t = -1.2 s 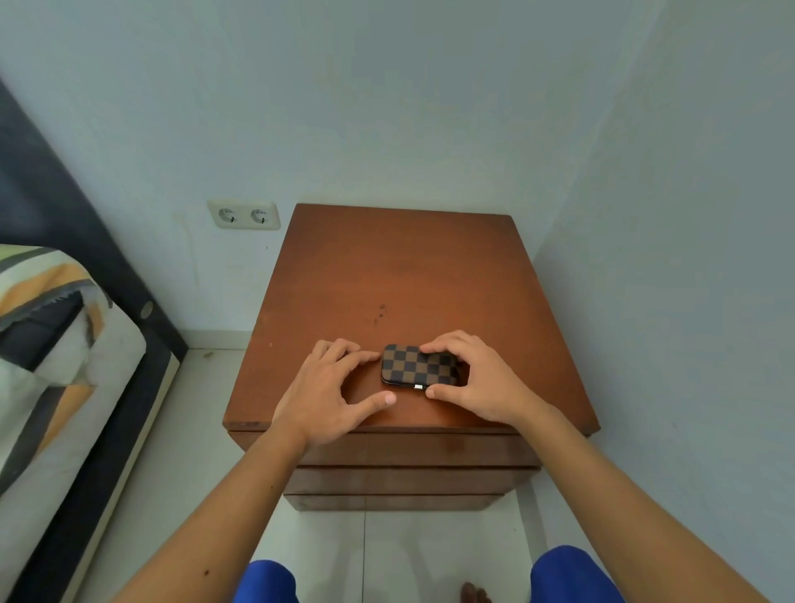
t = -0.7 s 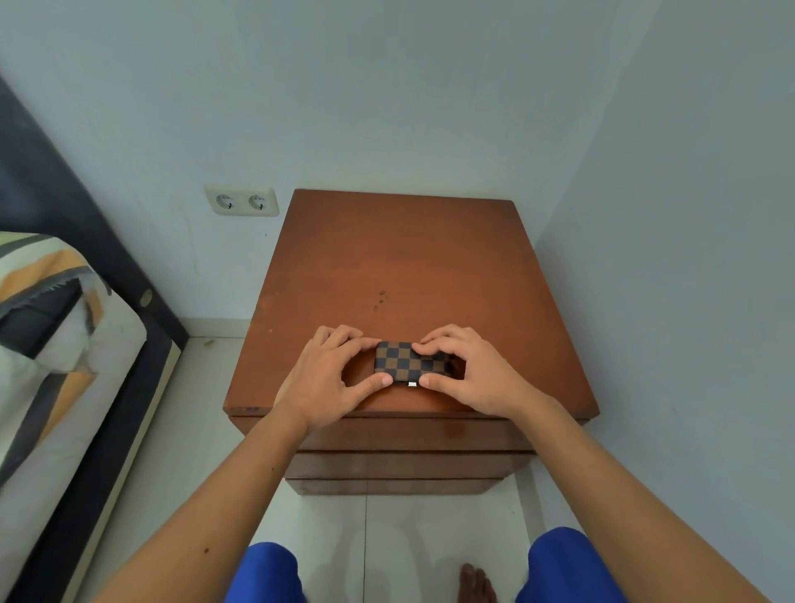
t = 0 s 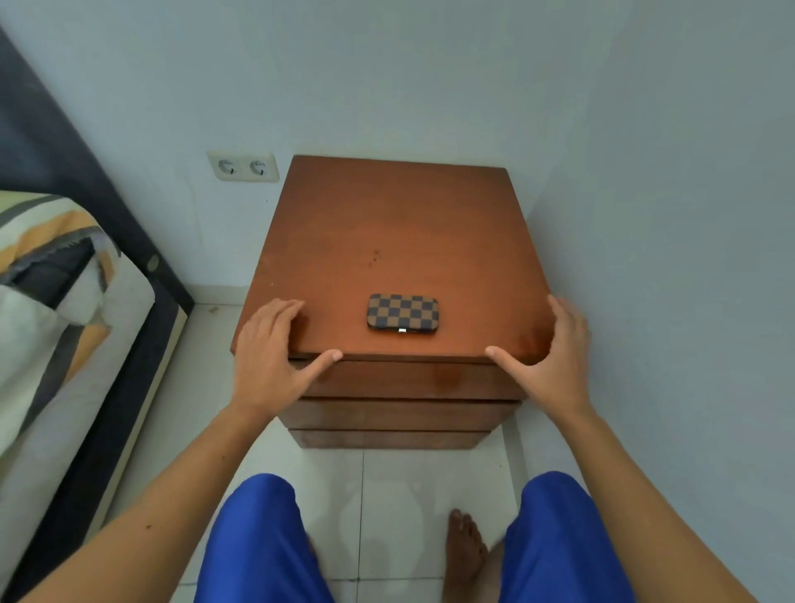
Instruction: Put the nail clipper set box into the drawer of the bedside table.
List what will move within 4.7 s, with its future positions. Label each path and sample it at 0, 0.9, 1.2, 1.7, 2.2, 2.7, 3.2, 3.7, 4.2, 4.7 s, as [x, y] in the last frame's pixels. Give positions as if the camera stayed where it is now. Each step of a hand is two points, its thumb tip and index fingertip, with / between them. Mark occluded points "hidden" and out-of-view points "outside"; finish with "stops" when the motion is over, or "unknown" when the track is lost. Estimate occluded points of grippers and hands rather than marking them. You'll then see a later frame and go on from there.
brown checkered nail clipper set box: [402, 312] [402, 312] [402, 312] [402, 312] [402, 312] [399, 353] [390, 423] [387, 435] [387, 435] hidden
brown wooden drawer: [400, 378] [407, 426] [408, 450] [409, 457] [398, 457] [398, 457] [398, 457] [398, 467] [393, 422] [394, 381]
left hand: [338, 350]/[301, 303] [272, 439]/[225, 414] [263, 480]/[211, 450] [263, 467]/[212, 431] [339, 326]/[313, 282] [341, 321]/[319, 285] stops
right hand: [489, 349]/[546, 299] [546, 444]/[576, 425] [555, 484]/[586, 460] [550, 484]/[604, 446] [418, 351]/[437, 292] [407, 379]/[411, 326] [398, 452]/[395, 403] [396, 498]/[401, 395] [396, 427]/[414, 339] [405, 371]/[422, 347]

